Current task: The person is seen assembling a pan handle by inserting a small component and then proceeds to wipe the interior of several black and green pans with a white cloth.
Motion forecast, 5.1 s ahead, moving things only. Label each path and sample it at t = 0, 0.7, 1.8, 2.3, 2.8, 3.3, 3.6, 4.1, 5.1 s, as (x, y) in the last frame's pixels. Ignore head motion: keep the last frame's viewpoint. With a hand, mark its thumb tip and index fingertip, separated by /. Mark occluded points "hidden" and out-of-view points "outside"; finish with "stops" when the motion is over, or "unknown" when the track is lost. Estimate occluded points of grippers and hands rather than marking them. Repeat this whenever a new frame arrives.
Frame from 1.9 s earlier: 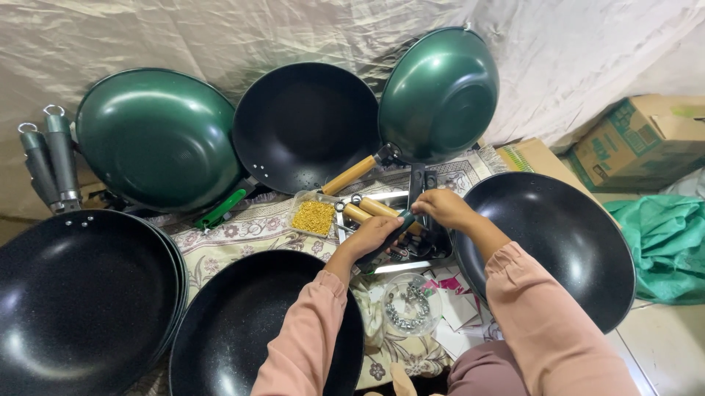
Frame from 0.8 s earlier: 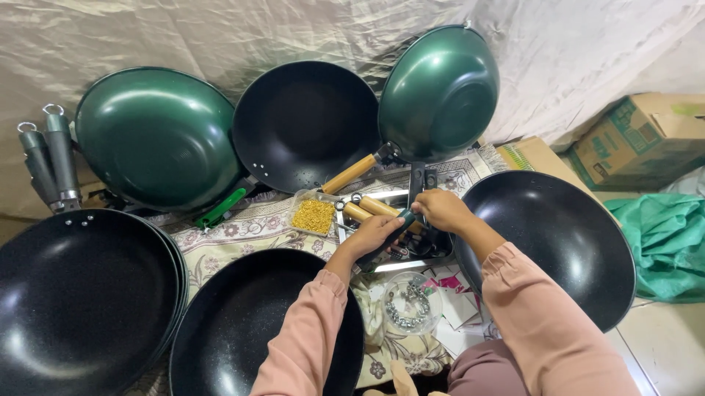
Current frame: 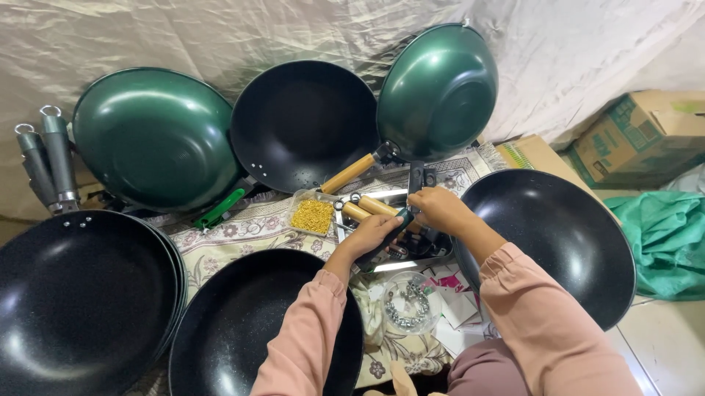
right hand: (423, 213)/(410, 202) (415, 212)/(415, 207) (411, 208)/(411, 207) (409, 208)/(409, 206) (425, 205)/(413, 204) (420, 212)/(417, 205) (414, 209)/(417, 207) (411, 204)/(417, 209) (414, 194)/(415, 197)

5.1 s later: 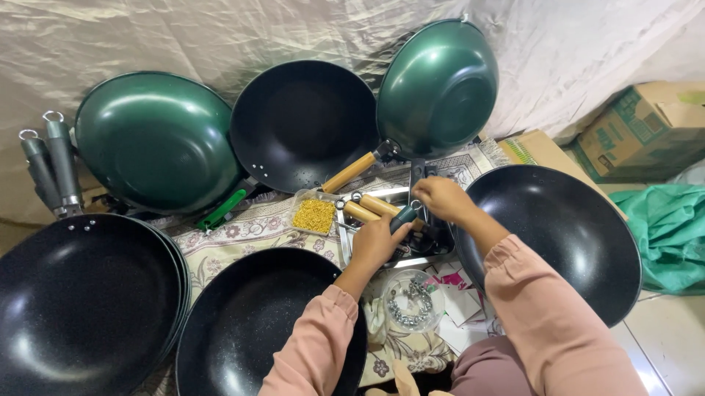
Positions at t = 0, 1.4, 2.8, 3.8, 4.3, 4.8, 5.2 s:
left hand: (411, 225)/(392, 225) (409, 226)/(396, 218) (408, 229)/(394, 221) (408, 230)/(395, 221) (403, 222)/(402, 231) (398, 248)/(395, 242) (393, 252)/(391, 240)
right hand: (415, 193)/(416, 196) (415, 201)/(421, 212) (422, 211)/(418, 209) (422, 201)/(412, 204) (425, 212)/(417, 206) (420, 213)/(416, 208) (419, 204)/(401, 190)

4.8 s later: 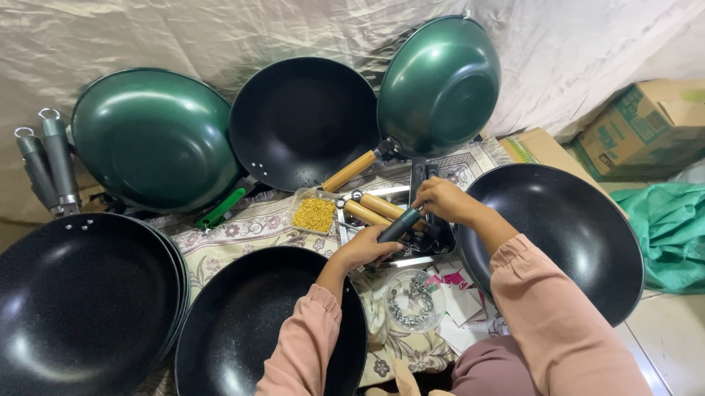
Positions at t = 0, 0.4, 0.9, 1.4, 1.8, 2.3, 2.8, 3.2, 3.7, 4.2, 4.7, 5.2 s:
thin tag fastener string: hidden hidden hidden hidden hidden hidden hidden (315, 205) (310, 198) (311, 196) (330, 204) (365, 230)
left hand: (399, 248)/(396, 242) (394, 252)/(392, 240) (392, 251)/(391, 234) (392, 248)/(389, 230) (348, 225)/(346, 218) (313, 219)/(312, 215) (308, 224)/(310, 218) (310, 217)/(311, 216) (300, 208)/(301, 205) (310, 211)/(308, 197) (333, 218)/(333, 209) (352, 239)/(354, 235)
right hand: (421, 213)/(418, 208) (420, 204)/(402, 190) (425, 196)/(405, 187) (428, 203)/(405, 186) (404, 191)/(391, 184) (328, 218)/(325, 219) (317, 214)/(321, 214) (325, 213)/(324, 213) (318, 202)/(320, 200) (318, 200)/(320, 197) (330, 198)/(330, 194) (385, 231)/(385, 225)

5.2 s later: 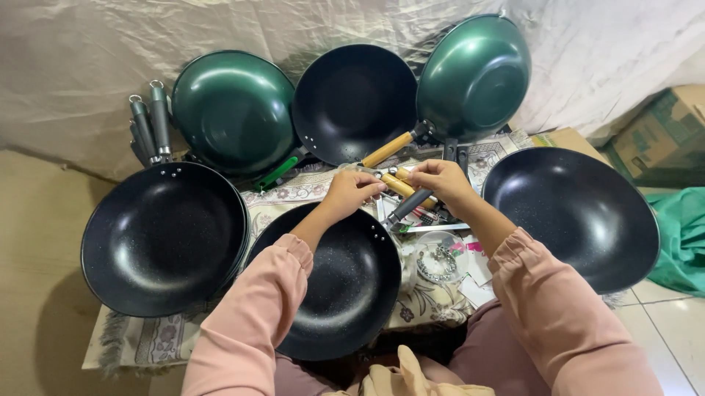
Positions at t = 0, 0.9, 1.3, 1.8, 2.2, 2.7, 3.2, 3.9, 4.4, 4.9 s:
small green and white tag: hidden (416, 197) (416, 196) (417, 194) (417, 193) (407, 188) (373, 215) (370, 233) (371, 231) (377, 233)
thin tag fastener string: (392, 179) hidden hidden hidden hidden hidden (378, 222) (374, 234) (374, 229) hidden
left hand: (381, 187)/(383, 185) (404, 220)/(406, 219) (400, 223)/(403, 216) (405, 217)/(406, 207) (414, 194)/(402, 189) (389, 210)/(389, 213) (371, 223)/(381, 231) (377, 244)/(365, 249) (381, 240)/(377, 234) (383, 237)/(384, 234)
right hand: (410, 179)/(410, 176) (423, 179)/(425, 180) (417, 186)/(419, 186) (420, 198)/(418, 198) (427, 181)/(426, 177) (417, 197)/(417, 189) (382, 235)/(382, 233) (377, 237)/(375, 225) (377, 231)/(374, 225) (380, 224)/(378, 220)

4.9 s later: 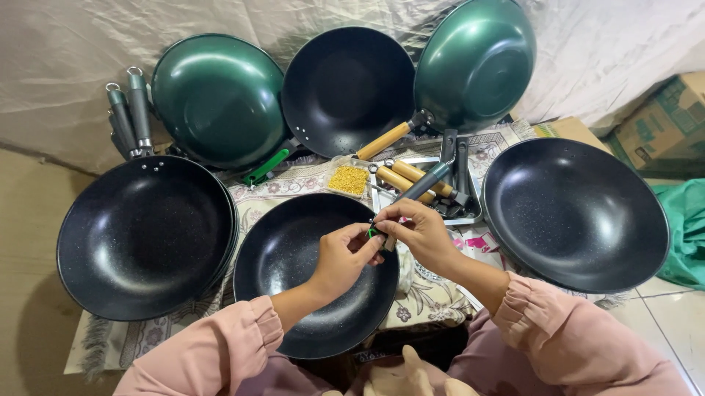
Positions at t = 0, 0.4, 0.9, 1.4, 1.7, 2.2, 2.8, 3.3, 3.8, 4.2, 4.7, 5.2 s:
small green and white tag: (374, 233) (376, 232) (380, 229) (378, 222) (377, 223) (377, 225) (378, 225) (380, 228) (378, 228) (376, 229) (373, 228) (364, 216)
left hand: (381, 238)/(382, 234) (382, 238)/(384, 232) (372, 227)/(381, 221) (376, 234)/(377, 220) (375, 234)/(375, 222) (370, 232)/(372, 220) (374, 234)/(373, 223) (378, 236)/(377, 228) (375, 231)/(376, 228) (374, 229)/(376, 228) (366, 225)/(370, 226) (355, 219)/(354, 221)

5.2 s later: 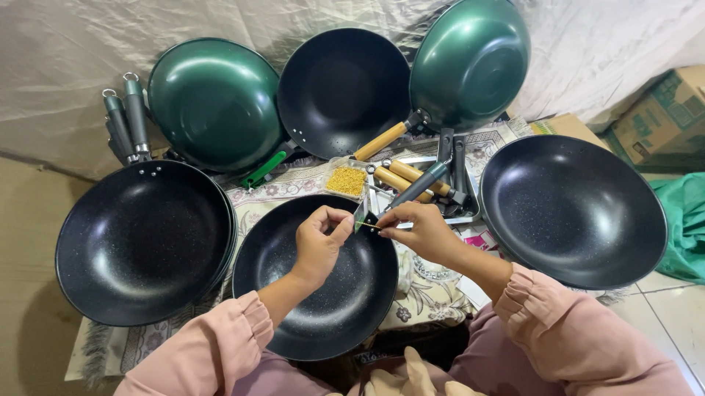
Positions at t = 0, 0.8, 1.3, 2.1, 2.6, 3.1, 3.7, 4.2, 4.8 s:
small green and white tag: (360, 217) (371, 230) (375, 226) (375, 223) (383, 218) (413, 209) (445, 178) (436, 162) hidden
thin tag fastener string: (369, 225) (372, 227) (376, 225) (379, 216) (388, 210) (411, 196) (448, 160) (453, 154) (448, 164)
left hand: (351, 220)/(350, 222) (346, 214)/(346, 216) (341, 212)/(344, 214) (340, 213)/(342, 215) (354, 211)/(355, 214) (398, 192)/(394, 195) (449, 163)/(446, 161) (452, 154)/(450, 153) (444, 162)/(443, 162)
right hand: (381, 235)/(379, 226) (381, 235)/(379, 227) (383, 234)/(380, 227) (391, 220)/(391, 213) (399, 213)/(403, 206) (428, 192)/(440, 192) (454, 168)/(455, 159) (457, 160)/(458, 156) (457, 166)/(455, 169)

